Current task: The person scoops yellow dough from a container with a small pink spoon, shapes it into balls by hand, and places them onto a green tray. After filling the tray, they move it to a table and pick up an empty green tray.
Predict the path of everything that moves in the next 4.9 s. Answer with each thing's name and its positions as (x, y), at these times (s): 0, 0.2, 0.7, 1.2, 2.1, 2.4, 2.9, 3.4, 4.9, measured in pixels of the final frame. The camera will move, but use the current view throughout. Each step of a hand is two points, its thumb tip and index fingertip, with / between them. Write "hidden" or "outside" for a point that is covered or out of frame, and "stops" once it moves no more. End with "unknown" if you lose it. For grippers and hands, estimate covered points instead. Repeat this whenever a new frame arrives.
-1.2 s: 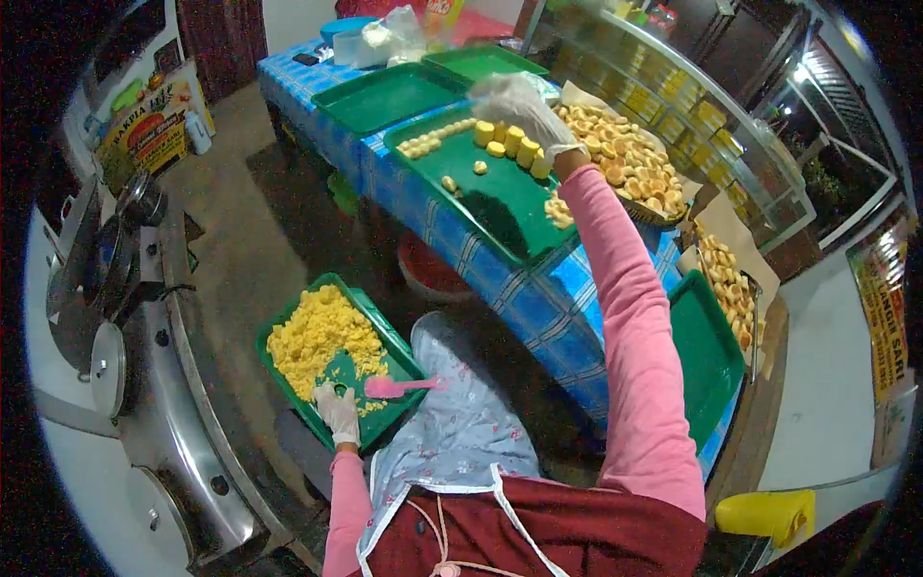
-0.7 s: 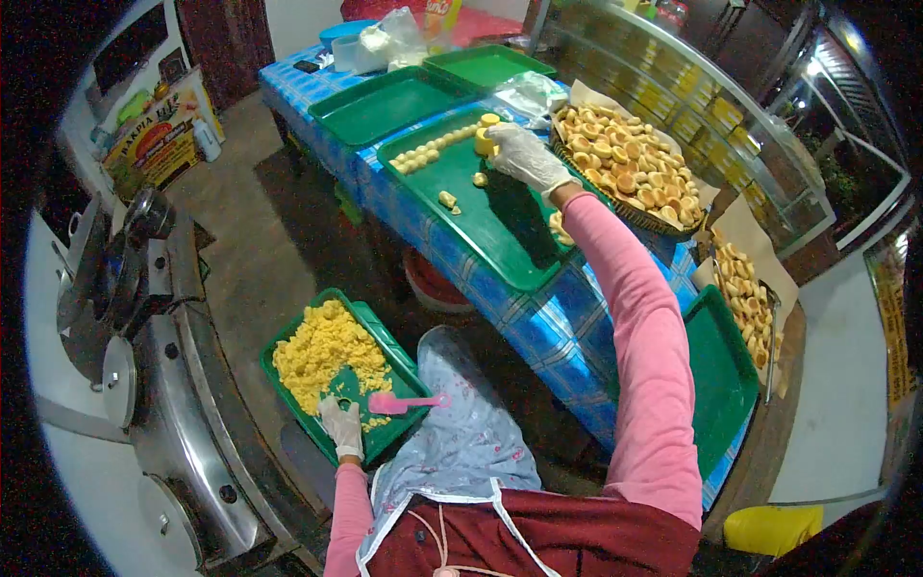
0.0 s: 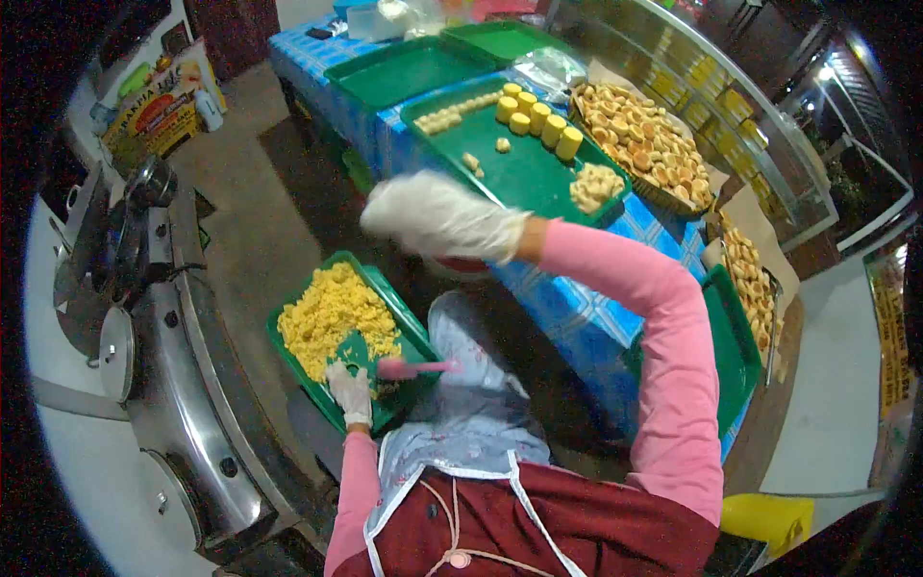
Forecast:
small pink spoon: (408, 369) (408, 369) (399, 370) (402, 370) (400, 368) (409, 364) (389, 340) hidden (392, 376)
empty dark green tray: (408, 69) (408, 69) (408, 69) (408, 69) (408, 69) (408, 69) (408, 69) (408, 69) (377, 85)
small green ring mold: (352, 371) (349, 373) (345, 359) (345, 358) (344, 359) (345, 359) (337, 366) (346, 360) (354, 333)
left hand: (364, 371)/(346, 368) (364, 371)/(345, 366) (361, 359)/(342, 348) (359, 360)/(339, 348) (360, 359)/(341, 349) (361, 362)/(339, 348) (340, 361)/(344, 358) (310, 357)/(348, 347) (320, 115)/(319, 118)
right hand: (400, 229)/(390, 221) (365, 363)/(364, 354) (404, 374)/(388, 359) (408, 375)/(390, 357) (405, 373)/(390, 360) (405, 368)/(406, 364) (386, 354)/(381, 346) (377, 363)/(369, 355) (573, 220)/(579, 209)

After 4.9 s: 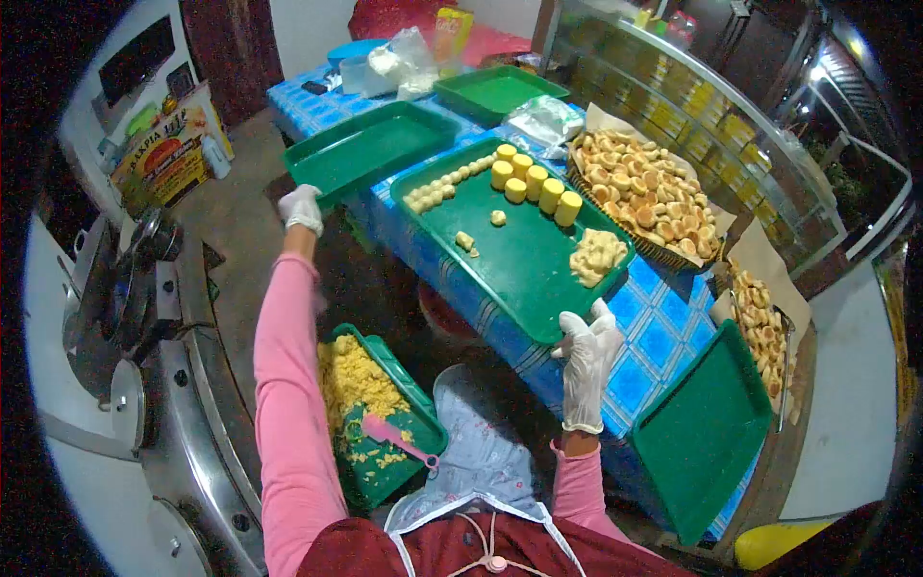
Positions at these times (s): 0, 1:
empty dark green tray: (372, 147) (455, 374)
left hand: (314, 187)/(313, 189) (324, 501)/(314, 481)
right hand: (570, 311)/(576, 293) (560, 425)/(572, 400)

